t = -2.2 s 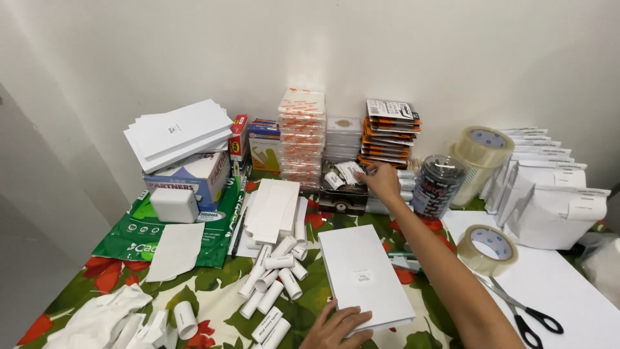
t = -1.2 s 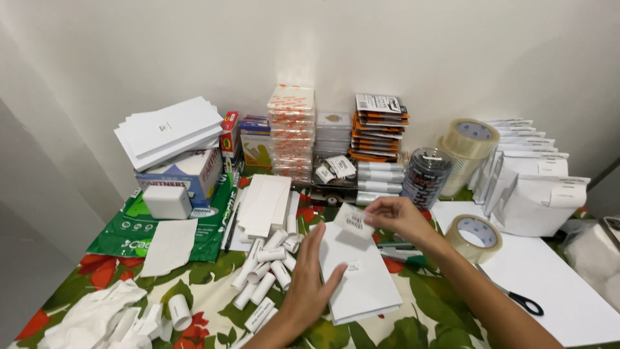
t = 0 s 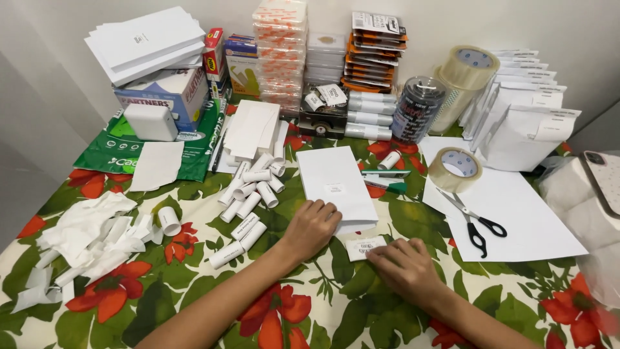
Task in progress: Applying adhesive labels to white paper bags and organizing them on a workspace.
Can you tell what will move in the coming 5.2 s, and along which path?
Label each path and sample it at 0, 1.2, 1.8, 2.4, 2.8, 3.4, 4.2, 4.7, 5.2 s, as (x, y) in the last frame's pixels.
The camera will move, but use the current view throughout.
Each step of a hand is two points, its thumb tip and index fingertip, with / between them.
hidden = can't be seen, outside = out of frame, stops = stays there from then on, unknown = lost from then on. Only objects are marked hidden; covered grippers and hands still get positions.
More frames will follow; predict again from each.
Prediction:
white paper bag: (335, 189) (343, 169) (340, 197) (345, 204) (371, 190) (363, 185) (358, 190) stops
left hand: (332, 215)/(337, 216) (345, 173)/(346, 175) (332, 225)/(346, 226) (360, 272)/(360, 244) (362, 212)/(368, 185) (355, 187)/(348, 168) (331, 165)/(321, 159) (337, 167)/(332, 150) (335, 165)/(333, 154)
right hand: (372, 262)/(368, 255) (339, 197)/(352, 209) (390, 225)/(392, 229) (381, 215)/(391, 220) (401, 170)/(406, 164) (358, 160)/(358, 107) (400, 177)/(411, 169) (402, 170)/(410, 154) (408, 172)/(408, 161)

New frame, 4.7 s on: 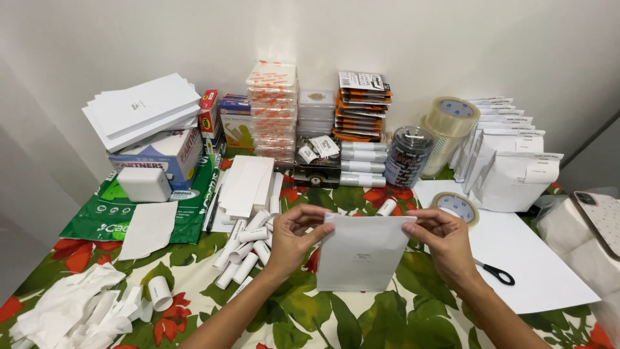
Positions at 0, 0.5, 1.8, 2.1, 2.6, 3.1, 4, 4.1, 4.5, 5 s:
left hand: (336, 229)/(329, 212) (334, 228)/(331, 217) (334, 225)/(336, 217) (330, 224)/(333, 218) (341, 238)/(338, 225) (341, 221)/(342, 215) (343, 223)/(342, 219) (342, 224)/(342, 220) (343, 221)/(344, 219) (353, 225)/(352, 221)
right hand: (402, 228)/(408, 211) (407, 229)/(406, 217) (408, 229)/(402, 218) (405, 230)/(406, 218) (414, 235)/(408, 230) (415, 234)/(408, 227) (404, 225)/(401, 215) (404, 225)/(402, 216) (403, 235)/(402, 228) (357, 233)/(360, 230)

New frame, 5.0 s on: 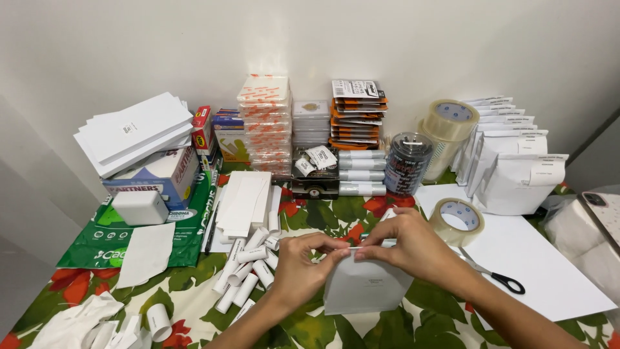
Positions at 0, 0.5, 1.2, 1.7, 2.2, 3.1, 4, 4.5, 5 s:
white paper bag: (366, 281) (364, 273) (363, 269) (363, 267) (363, 271) (363, 271) (363, 280) (364, 285) (363, 286)
left hand: (350, 251)/(349, 246) (338, 241)/(337, 236) (329, 237)/(337, 226) (319, 236)/(338, 225) (326, 244)/(340, 236) (338, 241)/(339, 233) (339, 254)/(343, 249) (352, 260)/(352, 251) (342, 263)/(342, 252)
right hand: (355, 257)/(358, 253) (399, 238)/(395, 236) (396, 237)/(391, 224) (402, 235)/(393, 225) (410, 238)/(397, 232) (397, 245)/(395, 231) (378, 265)/(378, 254) stops

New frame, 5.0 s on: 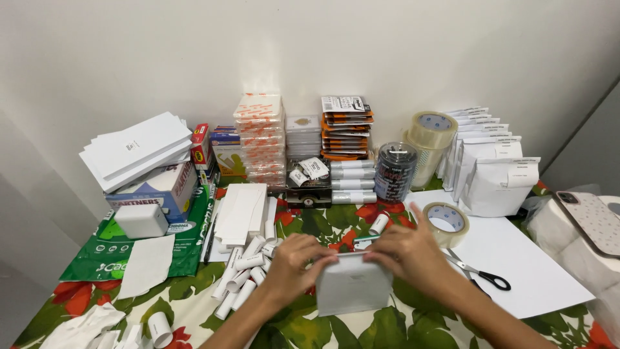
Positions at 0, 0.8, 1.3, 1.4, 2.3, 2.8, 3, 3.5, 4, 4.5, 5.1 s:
white paper bag: (355, 283) (352, 278) (311, 213) (314, 205) (320, 188) stops
roll of clear packing tape: (444, 224) (444, 224) (444, 224) (444, 224) (444, 224) (434, 228) (443, 227) (410, 240) (367, 257) (371, 266) (374, 272)
left hand: (334, 262)/(334, 252) (322, 253)/(322, 245) (284, 188)/(283, 178) (288, 184)/(289, 176) (296, 164)/(288, 149) (339, 205)/(338, 176) (381, 237)/(388, 216) (401, 271)/(407, 235) (359, 286)/(363, 273) (353, 255)/(347, 222) (360, 258)/(359, 255)
right hand: (365, 260)/(364, 252) (387, 254)/(378, 243) (339, 184)/(335, 179) (337, 177)/(332, 169) (342, 160)/(340, 148) (419, 212)/(416, 204) (441, 242)/(440, 227) (429, 279)/(408, 253) (394, 288)/(380, 265) (371, 302)/(370, 279) (377, 302)/(377, 289)

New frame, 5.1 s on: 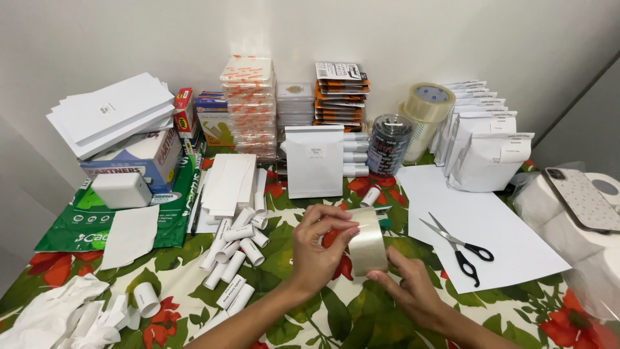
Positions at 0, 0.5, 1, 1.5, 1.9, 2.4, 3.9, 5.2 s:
roll of clear packing tape: (366, 243) (372, 260) (368, 263) (365, 265) (368, 258) (368, 262) (366, 263) (370, 267)
black-handled scissors: (455, 243) (455, 243) (455, 243) (455, 243) (459, 240) (462, 248) (427, 222) (449, 201)
left hand: (356, 228)/(355, 226) (358, 253)/(367, 256) (369, 215)/(367, 214) (370, 215)/(371, 217) (365, 213)/(375, 213) (365, 218)/(375, 217) (360, 220)/(370, 216) (372, 285)/(347, 218)
right hand: (370, 272)/(369, 260) (380, 259)/(369, 248) (367, 272)/(364, 247) (371, 276)/(365, 260) (473, 269)/(476, 249) (471, 272)/(475, 257) (448, 232)/(424, 215) (449, 221)/(445, 196)

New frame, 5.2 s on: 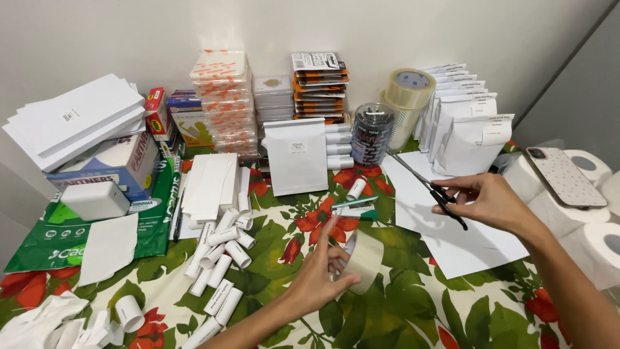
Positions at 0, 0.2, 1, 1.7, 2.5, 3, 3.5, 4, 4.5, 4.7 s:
white paper bag: (296, 157) (296, 157) (296, 157) (296, 157) (307, 162) (317, 213) (314, 219) (317, 219) stops
black-handled scissors: (434, 190) (441, 198) (430, 234) (436, 234) stops
left hand: (361, 281)/(332, 214) (358, 293)/(352, 223) (355, 279)/(358, 245) (333, 205)/(326, 171) (302, 141)/(314, 134) (309, 194)/(324, 186) (309, 202)/(323, 192) (316, 199)/(318, 192) (320, 194)/(324, 191) (314, 192)/(319, 189)
right hand: (435, 210)/(431, 184) (441, 219)/(448, 199) (426, 243)/(428, 235) (383, 219)/(382, 217) (379, 180)/(381, 157) (351, 179)/(360, 162) (344, 194)/(352, 163) (344, 189)/(357, 154) (346, 188)/(353, 159) (353, 181)/(354, 178)

